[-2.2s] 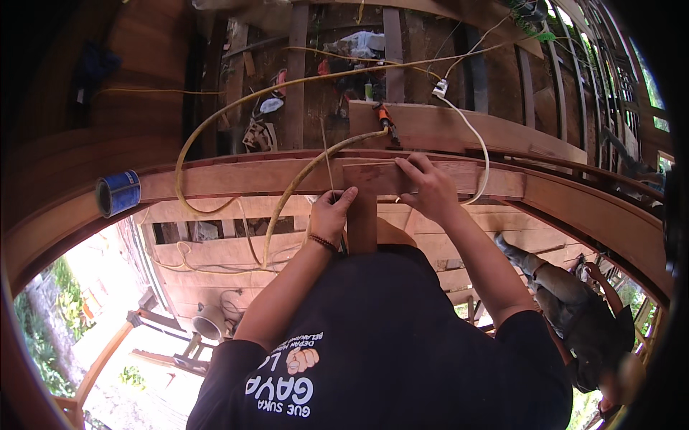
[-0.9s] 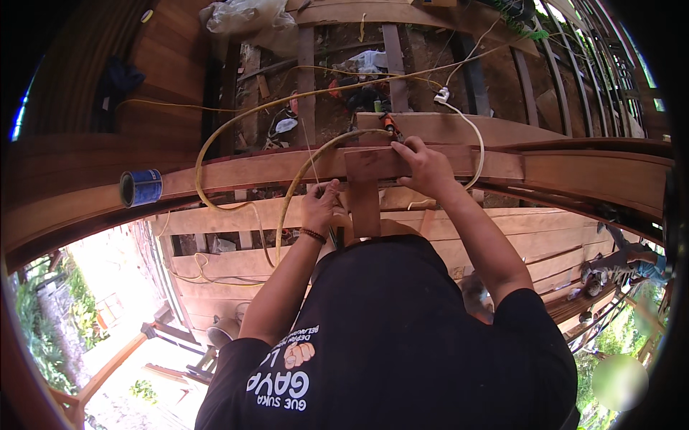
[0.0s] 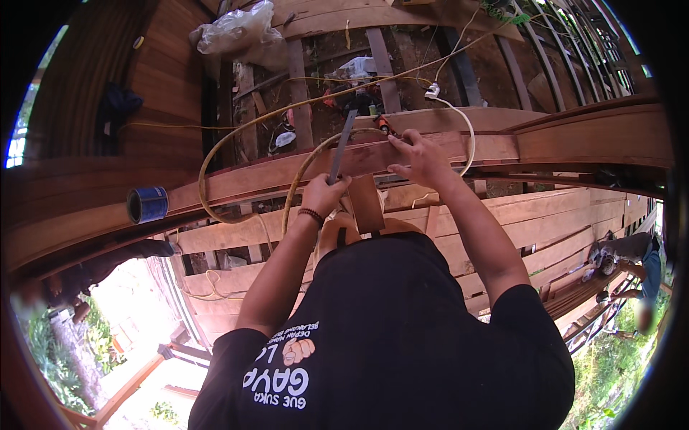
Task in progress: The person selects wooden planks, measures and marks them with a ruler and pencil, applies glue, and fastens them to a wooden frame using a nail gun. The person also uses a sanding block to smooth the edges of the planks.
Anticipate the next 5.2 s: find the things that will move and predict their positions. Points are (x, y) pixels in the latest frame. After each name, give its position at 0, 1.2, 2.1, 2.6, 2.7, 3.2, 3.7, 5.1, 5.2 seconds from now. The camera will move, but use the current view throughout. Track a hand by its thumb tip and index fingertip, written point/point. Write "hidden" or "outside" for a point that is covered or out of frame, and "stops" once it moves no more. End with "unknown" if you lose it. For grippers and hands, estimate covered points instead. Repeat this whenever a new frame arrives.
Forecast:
steel try square with teal handle: (338, 159) (333, 167) (331, 140) (306, 139) (313, 125) (408, 153) (436, 201) (431, 189) (427, 189)
L-shaped wooden plank assembly: (379, 157) (375, 151) (371, 151) (364, 151) (372, 147) (372, 147) (393, 154) (396, 150) (402, 153)
left hand: (348, 181)/(340, 188) (347, 181)/(345, 183) (346, 155)/(336, 159) (325, 147)/(330, 150) (329, 142)/(342, 144) (417, 145)/(421, 155) (369, 150)/(367, 135) (480, 138)/(485, 136) (476, 133)/(480, 125)
right hand: (395, 168)/(393, 138) (404, 163)/(394, 133) (398, 162)/(395, 128) (380, 175)/(378, 147) (360, 202)/(354, 175) (375, 208)/(372, 196) (396, 222)/(399, 217) stops

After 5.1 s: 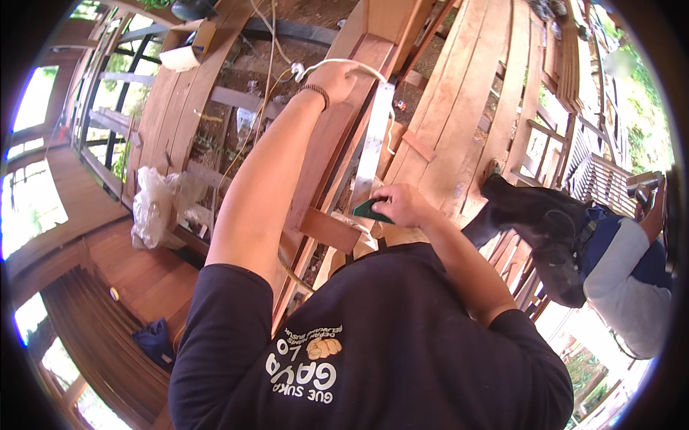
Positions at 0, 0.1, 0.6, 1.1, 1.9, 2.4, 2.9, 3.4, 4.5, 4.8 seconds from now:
steel try square with teal handle: (371, 156) (369, 160) (350, 161) (345, 162) (339, 160) (341, 157) (338, 158) (338, 158) (388, 105) (414, 18)
left hand: (352, 75)/(354, 65) (343, 78)/(339, 66) (299, 209)/(287, 186) (303, 209)/(294, 187) stops
right hand: (376, 209)/(373, 201) (375, 208)/(373, 200) (353, 202)/(354, 194) (347, 201)/(350, 192) (343, 200)/(345, 194) (343, 200)/(344, 193) (343, 201)/(346, 190) (344, 200)/(346, 191) (388, 141)/(391, 132) (395, 54)/(400, 48)

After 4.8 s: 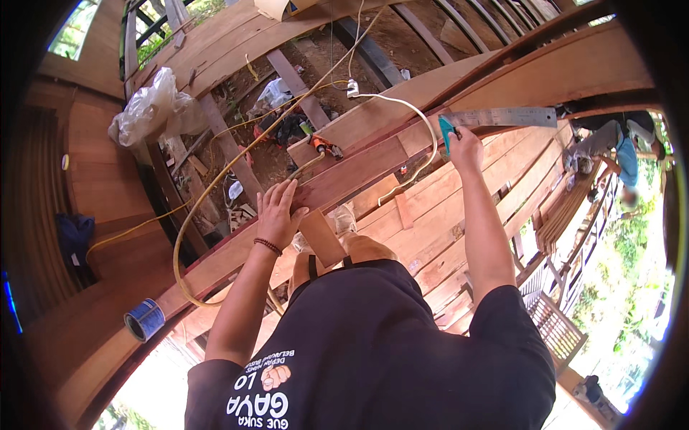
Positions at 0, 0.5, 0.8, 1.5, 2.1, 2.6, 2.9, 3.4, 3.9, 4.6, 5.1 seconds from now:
steel try square with teal handle: (487, 118) (469, 104) stops
L-shaped wooden plank assembly: (332, 185) (330, 187) (328, 186) (326, 186) (330, 178) (326, 190) (324, 190) (321, 192) (319, 192) (318, 186) (317, 183)
orange pneumatic nail gun: (324, 146) (324, 146) (324, 146) (324, 146) (324, 146) (324, 146) (324, 146) (245, 164) (181, 253) (222, 244) (237, 205)
yellow air hose: (178, 269) (178, 269) (178, 269) (178, 269) (178, 269) (239, 215) (237, 214) (151, 268) (159, 375) (281, 417) (315, 342)
left hand: (305, 210)/(295, 180) (305, 209)/(294, 184) (304, 210)/(293, 186) (305, 208)/(294, 185) (299, 194)/(289, 174) (314, 164)/(315, 172) (306, 156)/(309, 165) (199, 189)/(213, 196) (106, 386)/(115, 366) outside (345, 352)/(344, 347)
right hand: (452, 133)/(456, 130) (447, 131)/(450, 127) (444, 133)/(448, 127) (379, 168)/(389, 165) (311, 201)/(321, 196) (313, 205)/(326, 198) (316, 205)/(326, 199) (314, 201)/(325, 193) (312, 193)/(319, 182) (313, 184)/(322, 176) (310, 184)/(319, 174)

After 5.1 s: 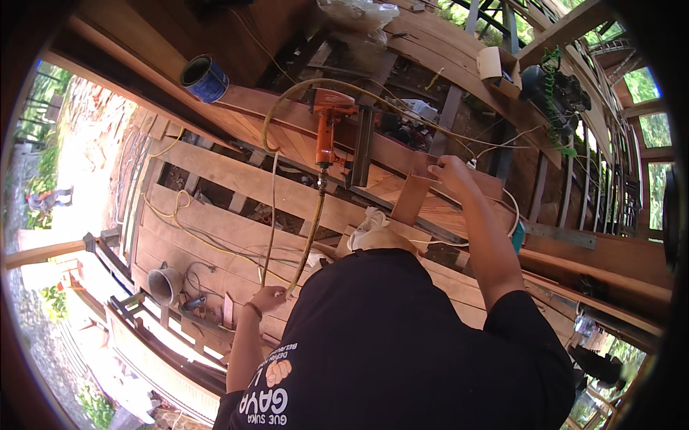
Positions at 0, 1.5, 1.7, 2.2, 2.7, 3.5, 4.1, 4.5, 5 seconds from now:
orange pneumatic nail gun: (338, 127) (316, 146) (317, 147) (321, 148) (322, 149) (329, 142) (351, 142) (371, 154) (379, 157)
yellow air hose: (304, 258) (292, 91) stops
left hand: (287, 299)/(288, 296) (321, 146)/(318, 150) (323, 147)/(321, 151) (329, 150)/(324, 146) (332, 150)/(324, 141) (346, 141)/(341, 135) (369, 142)/(366, 139) (394, 158)/(393, 154) (396, 166)/(392, 160)
right hand: (431, 169)/(439, 171) (423, 183)/(429, 168) stops

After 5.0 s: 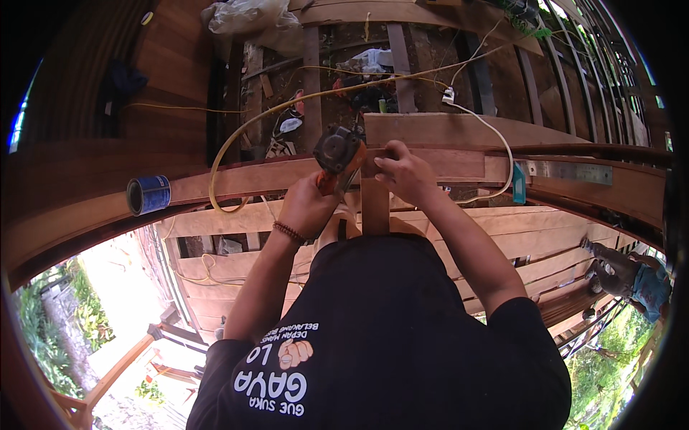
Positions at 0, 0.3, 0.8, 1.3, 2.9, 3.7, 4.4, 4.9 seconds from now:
L-shaped wooden plank assembly: (392, 166) (392, 166) (391, 165) (391, 165) (389, 165) (405, 169) stops
orange pneumatic nail gun: (340, 156) (342, 154) (346, 151) (345, 152) (283, 155) (259, 154) (258, 159) (255, 159)
left hand: (338, 192)/(334, 182) (337, 191)/(332, 182) (337, 190)/(330, 184) (337, 189)/(329, 184) (286, 184)/(282, 175) (256, 170)/(249, 162) (255, 178)/(240, 167) (252, 175)/(236, 168)
right hand: (382, 177)/(381, 163) (381, 178)/(381, 164) (382, 177)/(380, 162) (382, 177)/(379, 162) (382, 170)/(386, 153) (371, 211)/(400, 204) (372, 212)/(400, 206) (370, 210)/(405, 202)

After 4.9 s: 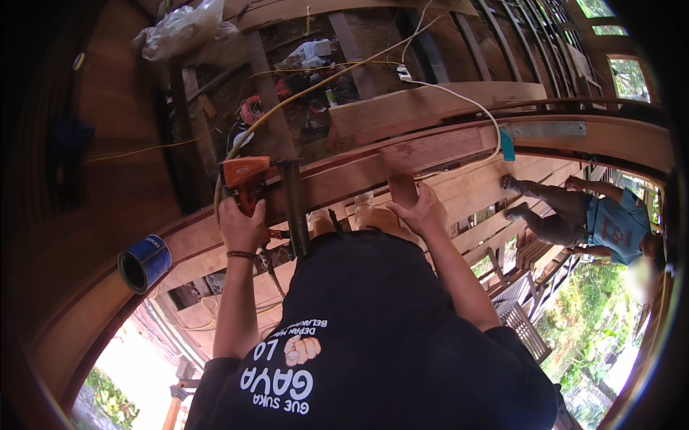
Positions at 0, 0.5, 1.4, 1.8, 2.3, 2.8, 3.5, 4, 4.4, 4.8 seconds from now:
steel try square with teal handle: (535, 129) (535, 129) (493, 175) (458, 164) stops
left hand: (260, 203)/(239, 200) (248, 207)/(228, 202) (384, 186)/(381, 166) (399, 155)/(388, 134) (397, 155)/(389, 138) (398, 156)/(390, 139) (398, 156)/(389, 140) (397, 157)/(388, 140) (400, 156)/(399, 138) (399, 157)/(399, 138)
right hand: (394, 202)/(420, 186) (494, 162)/(501, 162) (452, 203)/(450, 197) (420, 195)/(419, 189) (413, 193)/(411, 191) stops

